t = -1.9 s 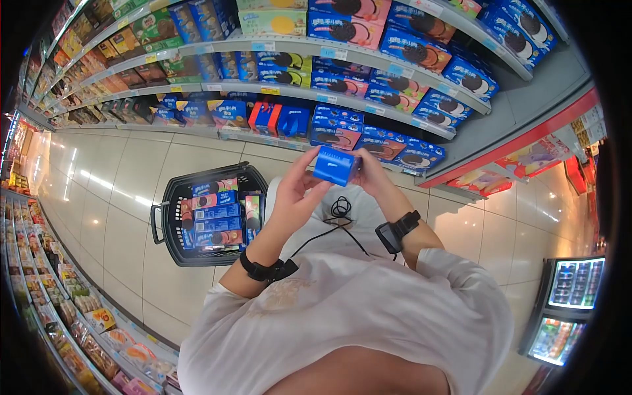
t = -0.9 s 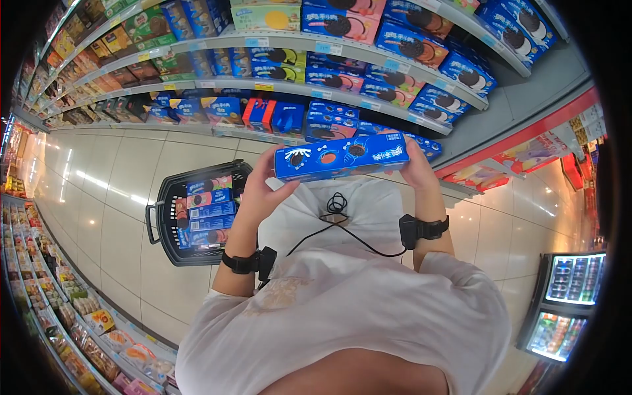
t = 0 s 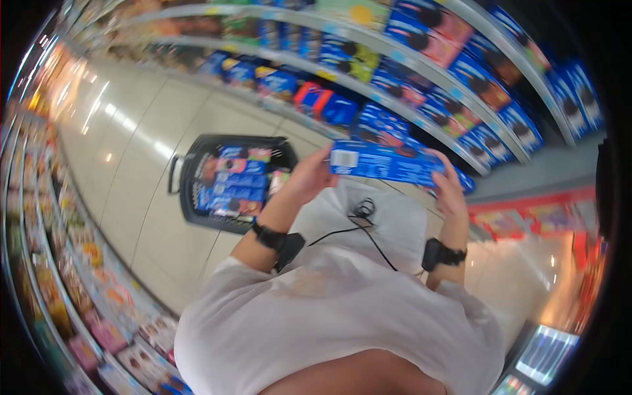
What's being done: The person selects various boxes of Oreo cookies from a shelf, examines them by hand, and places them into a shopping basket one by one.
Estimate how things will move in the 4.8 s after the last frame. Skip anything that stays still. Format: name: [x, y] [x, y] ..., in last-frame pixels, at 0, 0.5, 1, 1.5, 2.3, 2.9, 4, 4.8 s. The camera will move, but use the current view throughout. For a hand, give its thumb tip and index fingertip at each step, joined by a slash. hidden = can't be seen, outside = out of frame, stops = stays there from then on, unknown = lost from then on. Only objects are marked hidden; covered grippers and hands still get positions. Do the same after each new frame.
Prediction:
blue chocolate Oreo box: [386, 163] [361, 167] [237, 149] [194, 180] stops
left hand: [326, 146]/[341, 154] [315, 161]/[323, 154] [213, 166]/[216, 163] [186, 198]/[182, 199] [189, 186]/[181, 188] [361, 193]/[364, 184] [365, 198]/[367, 191] [419, 197]/[420, 152]
right hand: [431, 174]/[428, 151] [406, 164]/[398, 159] [367, 152]/[360, 145] [370, 155]/[364, 147] [440, 177]/[429, 161] unknown

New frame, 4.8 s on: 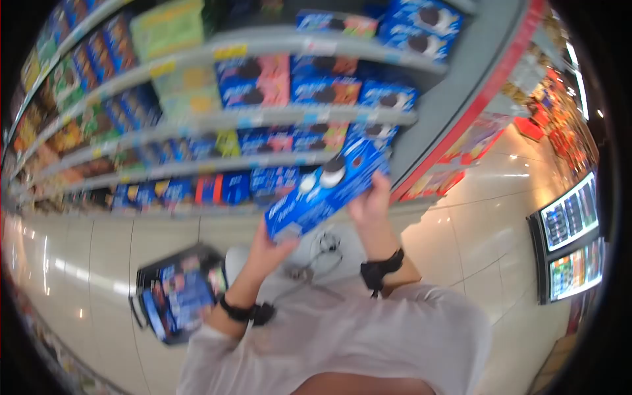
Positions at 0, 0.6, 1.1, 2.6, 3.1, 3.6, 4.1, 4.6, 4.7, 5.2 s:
blue original Oreo box: [327, 190] [267, 228] [247, 245] [166, 282] [167, 271] stops
blue original Oreo box: outside outside outside outside outside outside outside outside outside [322, 180]
left hand: [299, 241]/[281, 204] [243, 253]/[211, 212] [259, 268]/[212, 222] [168, 281]/[176, 286] [207, 252]/[210, 256] [284, 239]/[289, 232] [301, 222]/[306, 222] [304, 226]/[308, 224] [300, 232]/[304, 233] [296, 229]/[277, 188]
right hand: [373, 171]/[359, 149] [324, 230]/[318, 192] [291, 248]/[282, 213] [260, 254]/[254, 246] [274, 228]/[269, 223] [402, 17]/[404, 10] outside outside outside [370, 208]/[406, 155]

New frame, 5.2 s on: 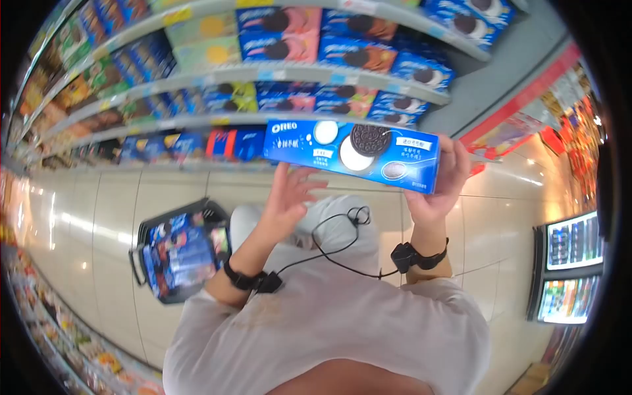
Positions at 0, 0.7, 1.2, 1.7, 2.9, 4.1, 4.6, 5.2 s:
blue original Oreo box: [353, 153] [291, 181] [316, 210] [314, 189] [304, 196] [285, 212] [193, 227] [192, 277]
left hand: [312, 203]/[295, 153] [250, 187]/[243, 170] [308, 240]/[304, 200] [275, 204]/[256, 169] [266, 197]/[250, 171] [274, 236]/[265, 206] [210, 229]/[202, 224] [194, 273]/[199, 284]
right hand: [403, 195]/[455, 144] [344, 193]/[348, 150] [349, 174]/[335, 169] [368, 174]/[372, 157] [353, 190]/[361, 162] [324, 203]/[328, 165] [274, 254]/[253, 228] [269, 246]/[255, 224]

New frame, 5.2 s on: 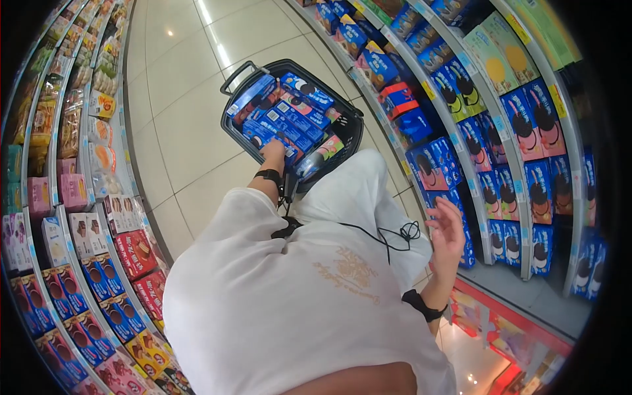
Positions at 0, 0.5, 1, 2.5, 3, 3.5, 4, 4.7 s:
left hand: [276, 138]/[265, 148] [284, 131]/[254, 131] [273, 141]/[245, 136] [272, 133]/[267, 134] [274, 140]/[246, 127] [273, 138]/[243, 130] [292, 131]/[276, 113] [271, 137]/[249, 124]

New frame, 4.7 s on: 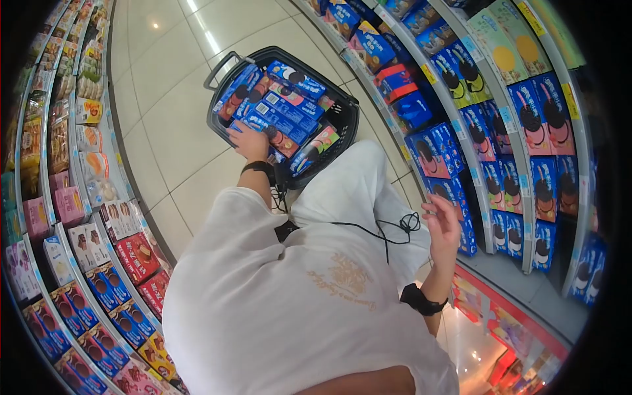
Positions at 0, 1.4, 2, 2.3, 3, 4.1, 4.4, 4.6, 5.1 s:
left hand: [261, 133]/[235, 122] [254, 110]/[250, 106] [406, 179]/[416, 168] [425, 217]/[428, 213] [467, 215]/[474, 210] [479, 208]/[485, 204] [453, 191]/[462, 188] unknown
right hand: [428, 219]/[433, 197] [432, 236]/[438, 216] [495, 283]/[502, 272] unknown

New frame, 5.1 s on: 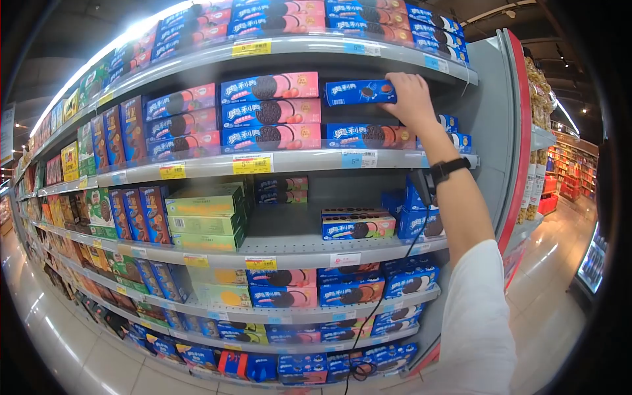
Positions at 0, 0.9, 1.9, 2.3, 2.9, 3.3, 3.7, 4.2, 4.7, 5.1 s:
blue chocolate Oreo box: [370, 92] outside outside [383, 281] [369, 99] [361, 110] [362, 113] stops
left hand: outside/[306, 390] outside/[285, 392] outside outside/[276, 376] outside/[293, 381] outside/[293, 387] outside/[291, 389] outside/[290, 390] outside/[296, 383] outside/[296, 388]
right hand: [385, 104]/[389, 79] outside/[326, 392] outside [398, 269]/[400, 243] [376, 104]/[365, 84] [363, 109]/[354, 95] [357, 118]/[356, 101] [360, 114]/[356, 102] [340, 120]/[353, 110] [336, 135]/[342, 121]

